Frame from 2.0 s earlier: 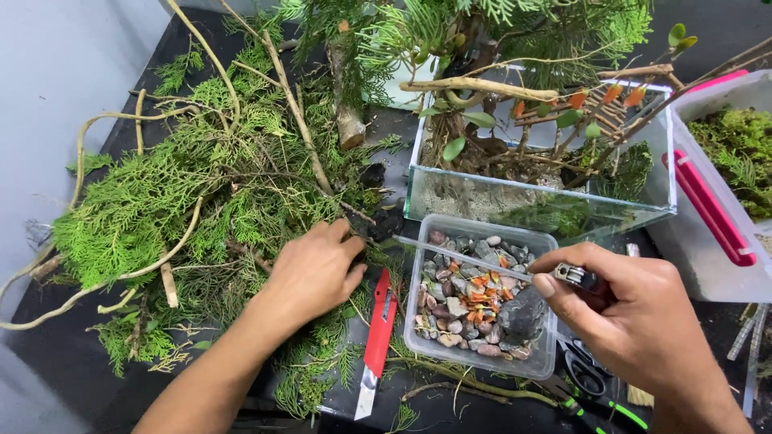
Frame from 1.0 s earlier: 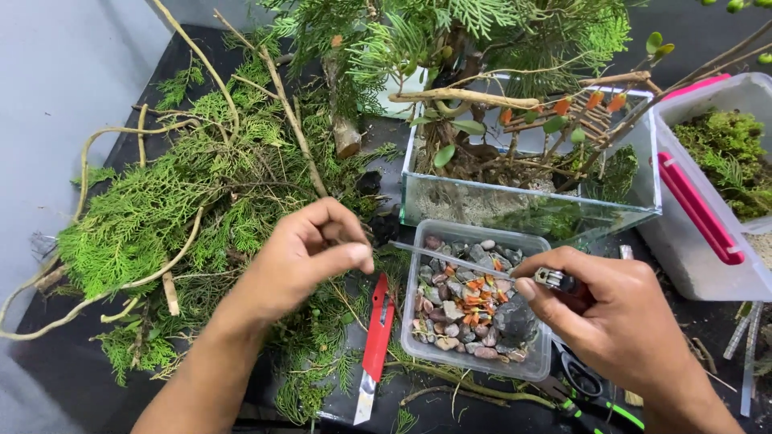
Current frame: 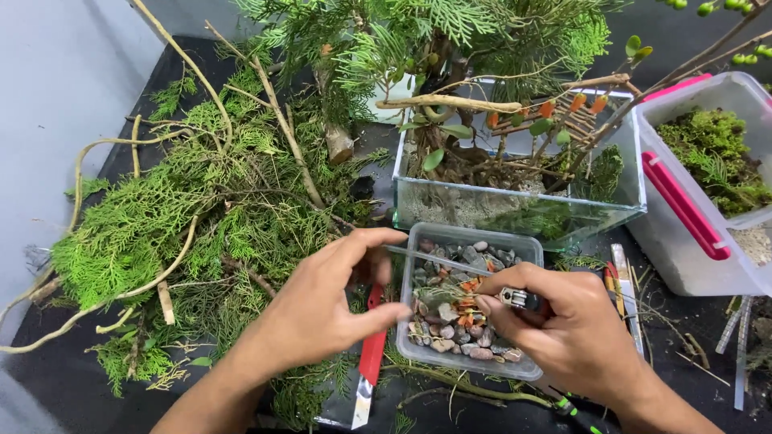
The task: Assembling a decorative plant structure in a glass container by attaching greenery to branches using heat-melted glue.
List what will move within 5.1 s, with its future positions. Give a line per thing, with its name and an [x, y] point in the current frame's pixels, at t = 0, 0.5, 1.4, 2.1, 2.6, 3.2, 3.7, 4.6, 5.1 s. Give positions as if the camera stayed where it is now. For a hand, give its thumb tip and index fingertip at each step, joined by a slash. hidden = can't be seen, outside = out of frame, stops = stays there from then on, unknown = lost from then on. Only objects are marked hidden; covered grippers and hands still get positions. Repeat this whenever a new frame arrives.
translucent hot glue stick: [442, 262] [434, 259] [424, 257] [466, 251] [474, 288] [481, 342] stops
red lighter: [526, 301] [528, 313] [465, 270] [524, 277] [523, 304] [505, 283] stops
small dark green conifer sprig: [439, 293] [436, 298] [324, 220] [338, 239] [415, 282] hidden hidden hidden hidden
left hand: [403, 313]/[402, 243] [475, 315]/[473, 295] [361, 218]/[361, 210] [379, 238]/[383, 232] [459, 291]/[463, 286] [471, 325]/[476, 318] stops
right hand: [479, 306]/[478, 298] [480, 313]/[482, 304] [464, 278]/[482, 277] [492, 288]/[494, 279] [507, 324]/[484, 320] [510, 255]/[494, 308] stops

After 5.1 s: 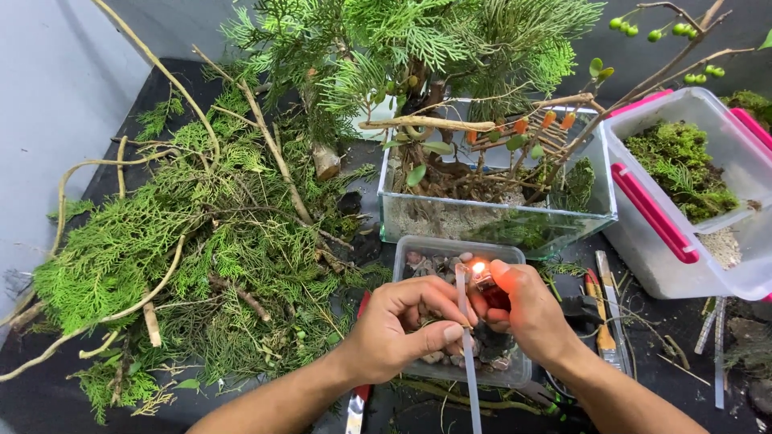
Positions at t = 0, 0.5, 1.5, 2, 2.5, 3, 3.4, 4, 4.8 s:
translucent hot glue stick: [468, 350] [469, 351] [469, 350] [469, 350] [469, 350] [466, 347] [449, 317] [477, 277] [469, 278]
red lighter: [490, 289] [490, 291] [491, 290] [491, 290] [491, 290] [484, 274] [487, 283] [534, 284] [524, 285]
left hand: [460, 330]/[463, 327] [461, 331]/[466, 326] [460, 330]/[465, 325] [460, 330]/[466, 325] [459, 330]/[465, 326] [454, 324]/[457, 321] [439, 307]/[442, 300] [410, 271]/[410, 266] [411, 272]/[410, 267]
right hand: [493, 258]/[477, 316] [492, 260]/[478, 318] [493, 258]/[480, 317] [493, 258]/[483, 315] [492, 261]/[483, 317] [472, 285]/[466, 296] [457, 298]/[464, 291] [482, 301]/[489, 294] [475, 299]/[479, 297]

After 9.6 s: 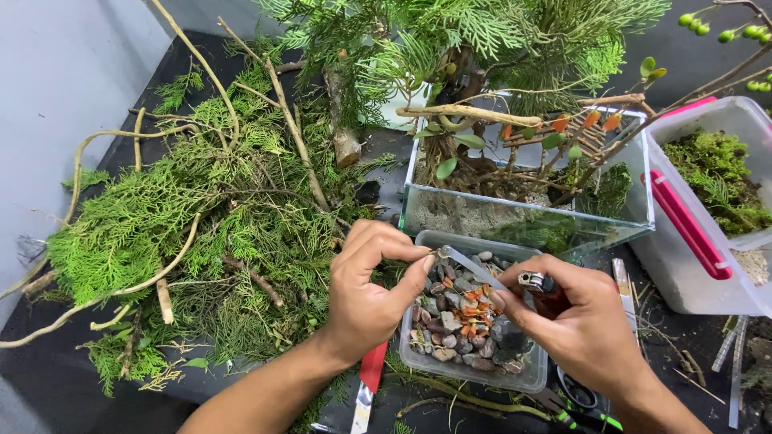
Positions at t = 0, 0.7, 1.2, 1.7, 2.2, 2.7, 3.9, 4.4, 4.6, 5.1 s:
translucent hot glue stick: [486, 276] [490, 275] [488, 280] [497, 275] [522, 271] [418, 265] [471, 276] stops
red lighter: [545, 292] [550, 291] [550, 294] [555, 290] [581, 298] hidden [460, 349] [476, 352] stops
small dark green conifer sprig: [390, 271] [393, 272] [392, 272] [405, 285] [372, 251] [297, 223] [359, 165] [422, 171] [473, 208] [480, 234]
left hand: [428, 261]/[421, 262] [432, 262]/[427, 262] [431, 262]/[426, 262] [446, 284]/[444, 280] [412, 251]/[411, 245] [340, 215]/[332, 210] [409, 163]/[403, 154] [439, 201]/[481, 126] [437, 233]/[521, 157] [446, 247]/[624, 151]
right hand: [494, 299]/[499, 294] [498, 297]/[506, 294] [498, 301]/[503, 296] [506, 299]/[506, 293] [539, 306]/[533, 290] [458, 272]/[447, 264] [446, 339]/[465, 307] [520, 213]/[524, 183] [492, 209]/[492, 181] [482, 242]/[476, 190]

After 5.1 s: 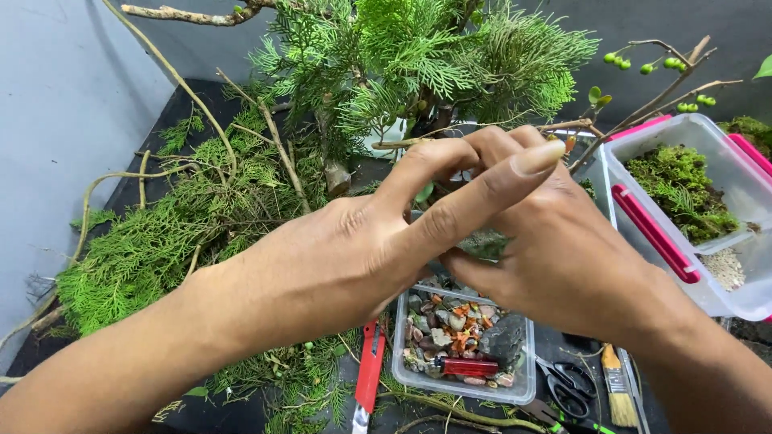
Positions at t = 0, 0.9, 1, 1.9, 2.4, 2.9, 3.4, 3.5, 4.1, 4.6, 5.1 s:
small dark green conifer sprig: [446, 246] [462, 282] [467, 279] [655, 55] [574, 92] [558, 115] [557, 117] [556, 116] [550, 119] stops
left hand: [415, 259]/[536, 170] [464, 296]/[450, 270] [469, 294]/[457, 269] [410, 211]/[414, 180] [425, 218]/[428, 192] [427, 220]/[427, 187] [431, 221]/[433, 179] [432, 221]/[434, 176] [441, 225]/[441, 168] [445, 228]/[444, 175] [450, 237]/[445, 210]
right hand: [451, 254]/[443, 209] [451, 304]/[451, 282] [457, 300]/[459, 285] [585, 99]/[635, 130] [526, 125]/[536, 132] [513, 136]/[540, 165] [511, 141]/[539, 175] [510, 140]/[538, 174] [506, 142]/[530, 175] [504, 146]/[528, 171] [504, 150]/[533, 165]

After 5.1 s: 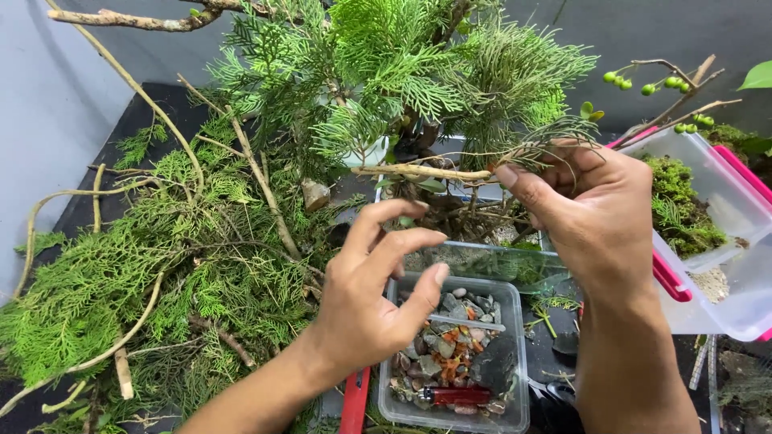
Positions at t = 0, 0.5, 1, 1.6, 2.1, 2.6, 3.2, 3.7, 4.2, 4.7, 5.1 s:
left hand: [443, 273]/[437, 241] [484, 298]/[495, 236] [482, 297]/[492, 235] [480, 296]/[490, 227] [480, 297]/[490, 230] [483, 302]/[493, 232] [484, 299]/[493, 231] [483, 298]/[492, 230] [484, 306]/[492, 233] stops
right hand: [498, 172]/[530, 189] [498, 175]/[518, 176] [498, 174]/[502, 161] [498, 168]/[502, 164] [495, 167]/[501, 167] [495, 164]/[521, 190] [515, 167]/[521, 179] [501, 168]/[519, 191] [497, 167]/[538, 209] stops

